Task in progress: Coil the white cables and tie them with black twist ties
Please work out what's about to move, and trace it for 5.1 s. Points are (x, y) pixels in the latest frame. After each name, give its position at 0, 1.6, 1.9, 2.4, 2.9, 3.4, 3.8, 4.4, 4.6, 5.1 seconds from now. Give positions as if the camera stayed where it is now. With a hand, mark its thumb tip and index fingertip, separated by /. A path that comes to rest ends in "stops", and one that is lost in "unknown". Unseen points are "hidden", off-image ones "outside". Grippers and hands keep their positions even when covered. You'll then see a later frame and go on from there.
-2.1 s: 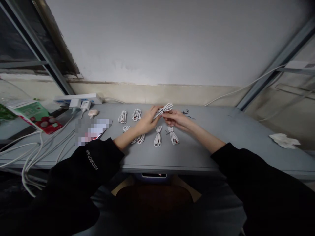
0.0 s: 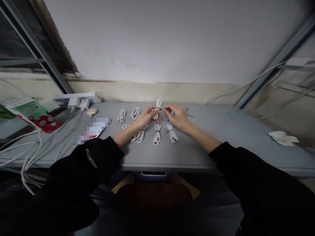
coiled white cable: (158, 109) (152, 108) (154, 109) (158, 110) (160, 114) (159, 117) stops
coiled white cable: hidden (169, 115) (169, 115) (169, 115) (169, 115) (169, 115) (169, 114) (168, 112) (170, 111) (157, 107)
black twist tie: (160, 109) (190, 110) hidden hidden hidden hidden hidden hidden hidden hidden
left hand: (160, 110)/(161, 110) (157, 112)/(155, 109) (161, 114)/(157, 110) (162, 110)/(162, 112) (158, 105)/(162, 109) (162, 113)/(163, 113) (157, 109)/(158, 111) (155, 109)/(157, 110) (156, 109)/(157, 111) (158, 106)/(160, 111)
right hand: (164, 109)/(162, 111) (193, 108)/(192, 112) (177, 105)/(177, 101) (156, 126)/(154, 113) (161, 115)/(157, 114) (161, 119)/(158, 116) (166, 116)/(168, 114) (169, 113)/(170, 117) (173, 110)/(171, 113) (158, 116)/(155, 115)

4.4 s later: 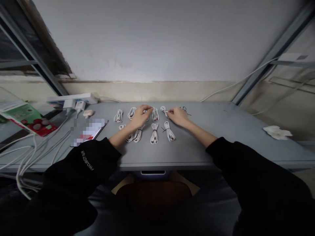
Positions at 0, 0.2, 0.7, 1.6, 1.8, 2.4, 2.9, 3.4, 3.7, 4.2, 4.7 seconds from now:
coiled white cable: (164, 111) (166, 110) (152, 106) (157, 108) (157, 107) (154, 106) (155, 107) (154, 106) (153, 107) (156, 105) (156, 106)
black twist tie: (165, 111) (167, 108) (164, 109) (158, 110) (157, 111) (157, 108) stops
left hand: (152, 108)/(153, 110) (152, 109)/(154, 111) (155, 106)/(157, 110) (159, 115)/(161, 109) (157, 114)/(159, 109) (156, 111)/(154, 110) (158, 108)/(155, 110) (157, 105)/(155, 111) (156, 106)/(154, 110) (159, 109)/(158, 109) (157, 111)/(155, 111)
right hand: (166, 112)/(167, 116) (170, 109)/(168, 112) (154, 116)/(151, 114) (159, 111)/(156, 110) (160, 113)/(157, 111) (159, 109)/(158, 111) (159, 108)/(160, 113) (158, 109)/(156, 113) (158, 112)/(155, 111) (160, 106)/(160, 112) (161, 107)/(162, 110)

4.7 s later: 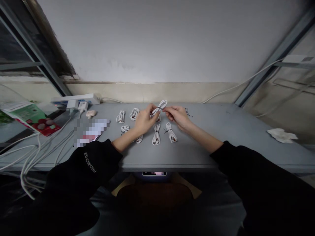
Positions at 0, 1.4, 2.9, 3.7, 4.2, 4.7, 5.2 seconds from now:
coiled white cable: (159, 108) (150, 110) (169, 107) (167, 113) stops
coiled white cable: (127, 132) (127, 132) (127, 132) (129, 133) (141, 110) (157, 113) (156, 114)
black twist tie: (160, 109) (182, 108) hidden hidden hidden hidden hidden
black twist tie: hidden hidden (126, 134) (138, 117) (145, 107) (149, 110) (152, 113)
left hand: (159, 112)/(157, 112) (153, 110)/(150, 108) (148, 103)/(149, 105) (137, 131)/(136, 127) (145, 98)/(147, 95) (160, 110)/(164, 102) (160, 111)/(158, 118)
right hand: (163, 108)/(164, 112) (182, 105)/(184, 105) (167, 115)/(164, 107) (166, 115)/(165, 111) (165, 108)/(164, 103) (157, 116)/(157, 118) (159, 115)/(158, 117)

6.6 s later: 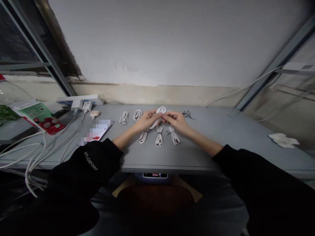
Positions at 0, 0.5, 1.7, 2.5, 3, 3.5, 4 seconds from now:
coiled white cable: (158, 117) (157, 116) (159, 117) (143, 115) (131, 127) (129, 132) (131, 135)
black twist tie: (161, 116) (161, 117) (166, 109) (189, 112) (187, 112) (186, 112) hidden
left hand: (165, 113)/(162, 120) (164, 108)/(159, 120) (162, 116)/(158, 118) (152, 108)/(144, 115) (143, 125)/(140, 125) (140, 128)/(134, 126) (149, 119)/(142, 120)
right hand: (162, 116)/(162, 120) (160, 118)/(161, 122) (169, 107)/(171, 111) (190, 108)/(190, 111) (187, 110)/(187, 112) stops

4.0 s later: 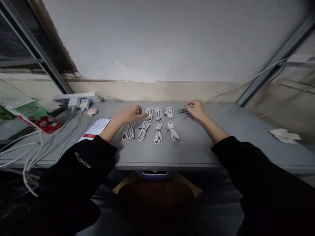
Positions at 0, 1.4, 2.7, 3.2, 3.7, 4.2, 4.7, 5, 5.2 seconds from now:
coiled white cable: (144, 131) (155, 115) (157, 106) (154, 109) (155, 114) (157, 113) (157, 113) (157, 114) (162, 109)
black twist tie: (143, 128) (153, 113) (156, 105) (157, 108) (159, 114) stops
left hand: (147, 116)/(140, 117) (151, 105)/(151, 103) (151, 106)/(151, 100) (156, 108)/(157, 112) (159, 110)/(154, 117) (161, 112)/(159, 117) (160, 109)/(160, 116) (161, 110)/(160, 116) (160, 112)/(159, 114)
right hand: (186, 105)/(186, 108) (164, 112)/(164, 119) (162, 111)/(159, 113) (159, 114)/(157, 116) (160, 115)/(159, 115) (160, 112)/(165, 117) (162, 113)/(159, 113) (161, 114)/(160, 117) (160, 113)/(161, 117)

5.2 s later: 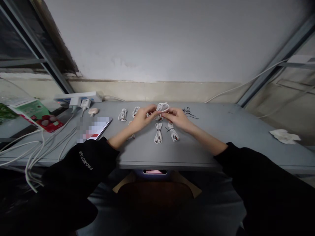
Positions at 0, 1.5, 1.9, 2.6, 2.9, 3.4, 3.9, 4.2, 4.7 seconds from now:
coiled white cable: (162, 108) (157, 114) (157, 112) (152, 113) (149, 112) (148, 120) (144, 130) (145, 133) (145, 134)
black twist tie: (160, 113) (160, 114) (161, 113) (161, 114) (165, 116) (187, 109) hidden hidden hidden
left hand: (160, 111)/(159, 114) (160, 110)/(160, 116) (159, 108)/(160, 112) (155, 99)/(154, 114) (156, 102)/(157, 111) (155, 121)/(152, 124) (152, 121)/(149, 122) (151, 122)/(147, 125) (150, 123)/(148, 123)
right hand: (161, 113)/(161, 117) (160, 115)/(158, 116) (161, 114)/(160, 114) (163, 115)/(163, 118) (165, 113)/(166, 116) (189, 112)/(191, 114) unknown

